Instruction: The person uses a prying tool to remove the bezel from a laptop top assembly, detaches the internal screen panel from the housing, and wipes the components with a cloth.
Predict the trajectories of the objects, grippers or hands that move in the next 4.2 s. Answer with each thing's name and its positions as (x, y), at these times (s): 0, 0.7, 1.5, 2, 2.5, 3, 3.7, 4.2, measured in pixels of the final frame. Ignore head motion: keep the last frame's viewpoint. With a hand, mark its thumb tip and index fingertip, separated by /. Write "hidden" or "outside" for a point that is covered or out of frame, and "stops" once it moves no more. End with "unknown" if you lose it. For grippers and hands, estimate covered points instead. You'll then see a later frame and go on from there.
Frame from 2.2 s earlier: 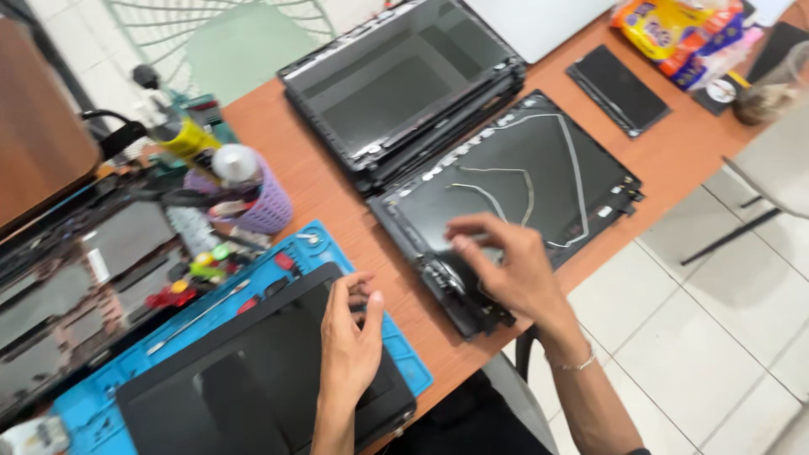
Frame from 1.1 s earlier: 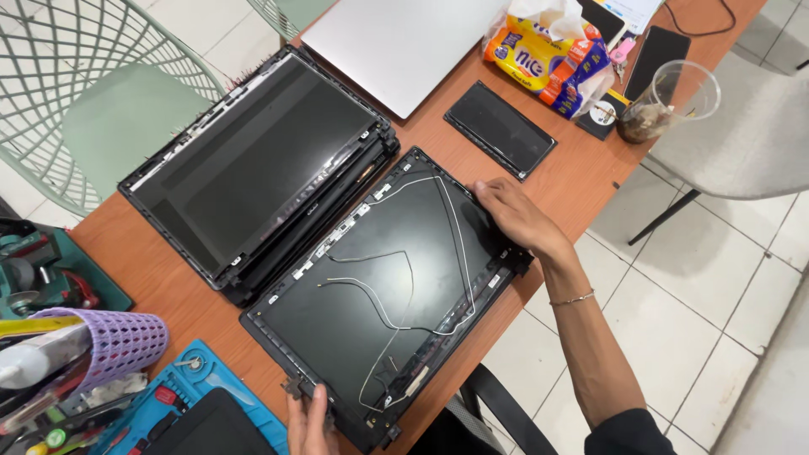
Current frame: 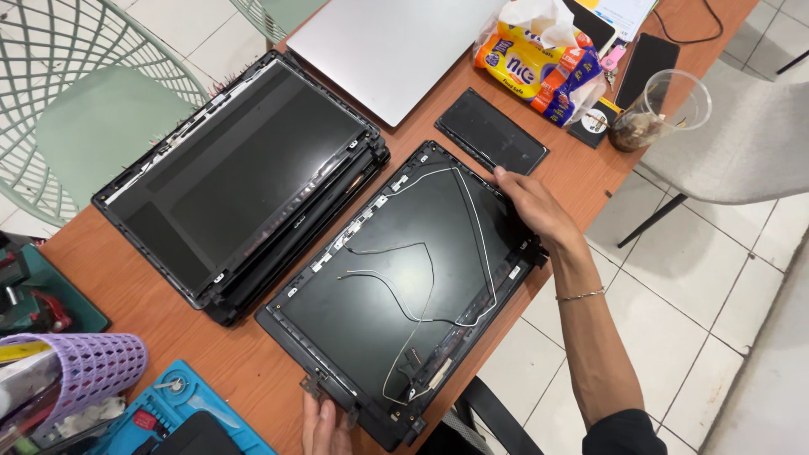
stack of black laptop lids with white wires: (404, 288) (407, 272) (419, 262) (421, 248) (407, 277) stops
ASUS laptop screen assembly with bezel: (198, 440) (198, 440) (198, 440) (198, 440) (198, 440) (198, 440) (286, 420) (315, 370)
left hand: (327, 402)/(319, 366) (334, 382)/(326, 345) (352, 372)/(344, 330) (311, 394)/(298, 360) outside outside outside outside
right hand: (500, 171)/(493, 181) (503, 160)/(492, 165) (505, 151)/(496, 162) (485, 175)/(494, 160) outside/(248, 434) outside outside (263, 438)/(247, 397)

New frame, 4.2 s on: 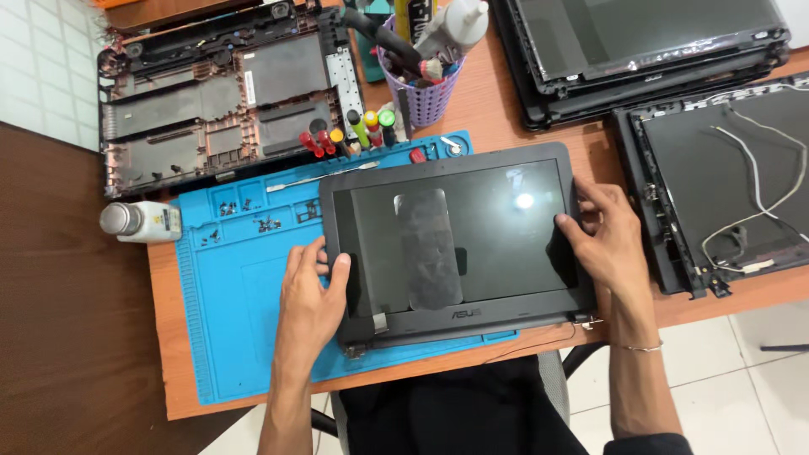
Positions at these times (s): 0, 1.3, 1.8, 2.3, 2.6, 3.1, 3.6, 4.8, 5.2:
left hand: (345, 257)/(325, 237) (494, 333)/(482, 288) (489, 338)/(477, 293) (498, 343)/(480, 302) stops
right hand: (560, 218)/(573, 176) (528, 341)/(530, 293) (521, 337)/(516, 292) (535, 337)/(519, 297) (540, 343)/(524, 294) (534, 337)/(523, 291) (556, 334)/(543, 289) (569, 319)/(551, 287) (555, 333)/(540, 289)

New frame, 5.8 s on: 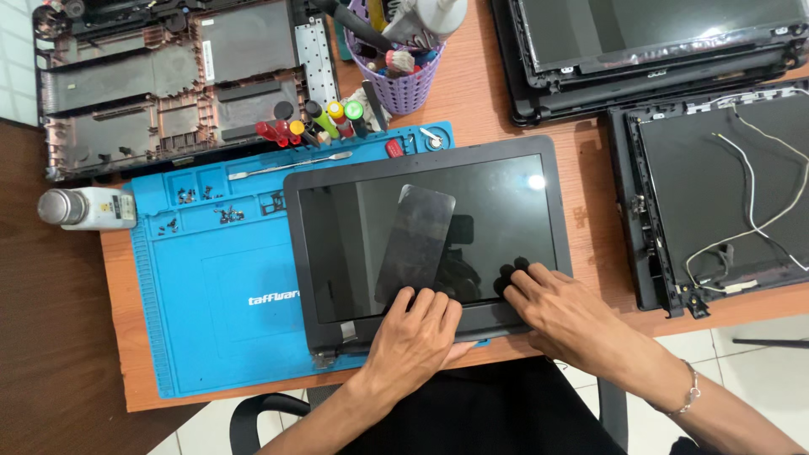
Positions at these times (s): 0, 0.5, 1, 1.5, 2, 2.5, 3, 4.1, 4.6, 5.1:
ASUS laptop screen assembly with bezel: (427, 246) (428, 244) (437, 243) (430, 244) (435, 238) (441, 238) (446, 240) (451, 239) (443, 238) (439, 236)
thin dark plastic prying sheet: (416, 244) (416, 244) (416, 244) (436, 233) (464, 219) (478, 219) (520, 266) (525, 283) (529, 298) (533, 318)
left hand: (469, 346)/(440, 317) (472, 341)/(443, 313) (481, 341)/(443, 302) (456, 261)/(421, 211) (474, 255)/(457, 199) (502, 229)/(484, 213) (546, 234)/(524, 224) (573, 226)/(555, 214) (583, 231)/(565, 240) (586, 252)/(569, 262)
right hand: (530, 338)/(516, 298) (525, 341)/(521, 293) (514, 342)/(523, 298) (510, 344)/(524, 300) (542, 306)/(559, 268) (581, 270)/(592, 230) (598, 268)/(599, 235) (605, 257)/(597, 230) (590, 248)/(580, 220) (590, 247)/(578, 221)

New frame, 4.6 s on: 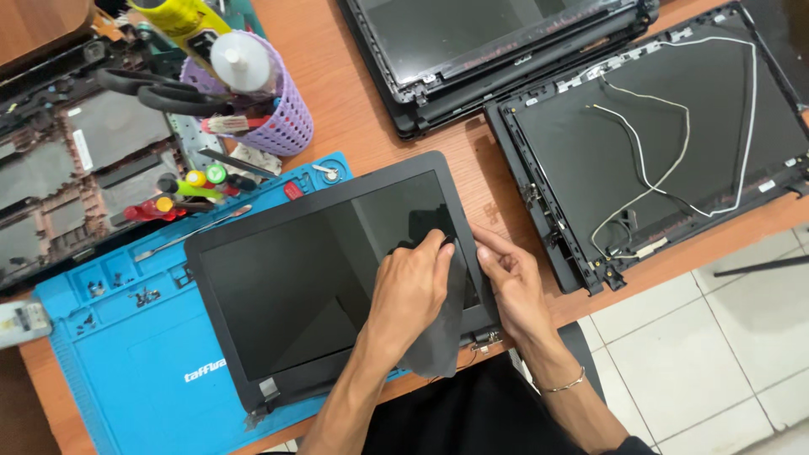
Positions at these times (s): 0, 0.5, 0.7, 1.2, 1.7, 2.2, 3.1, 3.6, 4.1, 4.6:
thin dark plastic prying sheet: (440, 313) (450, 332) (452, 343) (456, 361) (414, 295) (387, 295) (383, 290) (371, 290) (359, 310) (349, 313)
left hand: (451, 244)/(442, 254) (461, 262)/(452, 274) (463, 271)/(452, 282) (467, 287)/(455, 299) (471, 304)/(464, 295) (459, 298)/(461, 295) (463, 293)/(467, 290) (450, 299)/(456, 295) (443, 308)/(440, 302) (428, 309)/(434, 304)

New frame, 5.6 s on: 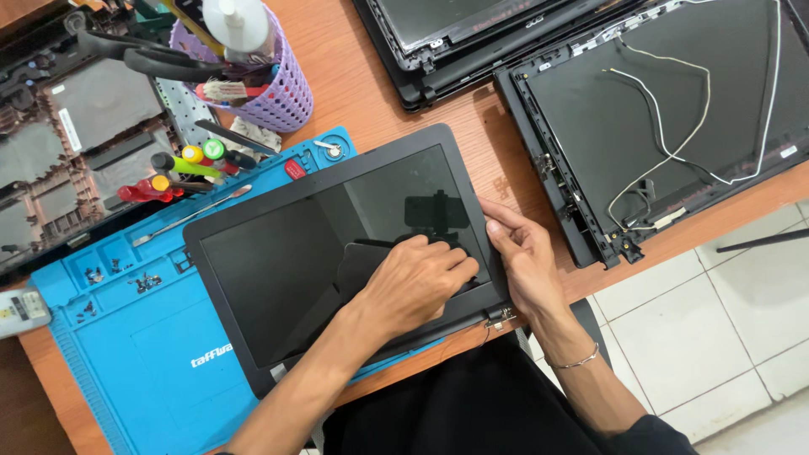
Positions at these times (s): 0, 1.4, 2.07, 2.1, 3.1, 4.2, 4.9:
thin dark plastic prying sheet: (369, 270) (369, 267) (362, 283) (362, 284) (356, 292) (359, 298) (321, 292)
left hand: (445, 281)/(457, 277) (443, 274)/(456, 274) (441, 278)/(447, 279) (440, 279)/(446, 279) (440, 281)/(449, 280) (448, 281)/(453, 281) (406, 266)/(410, 262)

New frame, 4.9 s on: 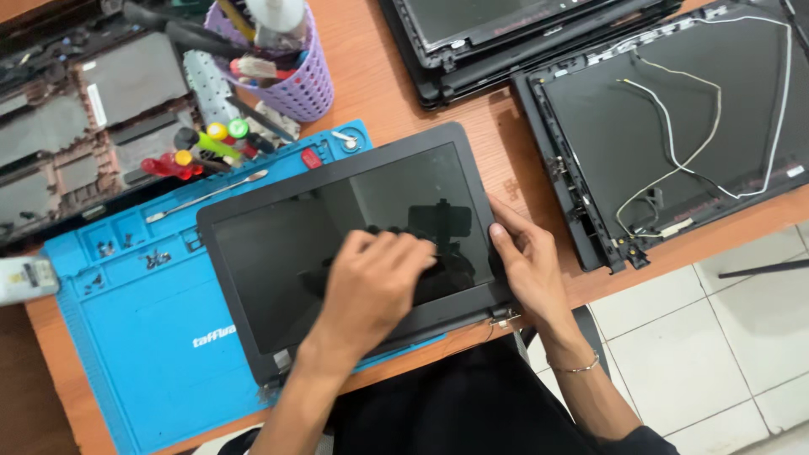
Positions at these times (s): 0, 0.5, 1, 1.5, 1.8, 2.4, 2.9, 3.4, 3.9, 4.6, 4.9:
ASUS laptop screen assembly with bezel: (356, 250) (346, 257) (345, 259) (350, 258) (351, 258) (352, 256) (351, 256) (351, 257) (350, 256) (353, 259) (344, 264)
thin dark plastic prying sheet: (331, 281) (193, 343) (187, 356) stops
left hand: (419, 259)/(423, 255) (174, 315)/(166, 299) (412, 375)/(386, 326) (443, 347)/(426, 308) (445, 347)/(428, 311) (451, 345)/(426, 310) (451, 345)/(427, 307) (445, 347)/(426, 312) (448, 343)/(420, 322) (436, 346)/(413, 305) (430, 348)/(407, 308)
right hand: (492, 226)/(484, 194) (455, 269)/(465, 219) (457, 342)/(450, 298) (457, 352)/(452, 302) (459, 352)/(461, 305) (459, 348)/(460, 309) (457, 346)/(458, 305) (451, 347)/(459, 308) (459, 344)/(459, 312) (468, 336)/(453, 291) (448, 341)/(438, 288)

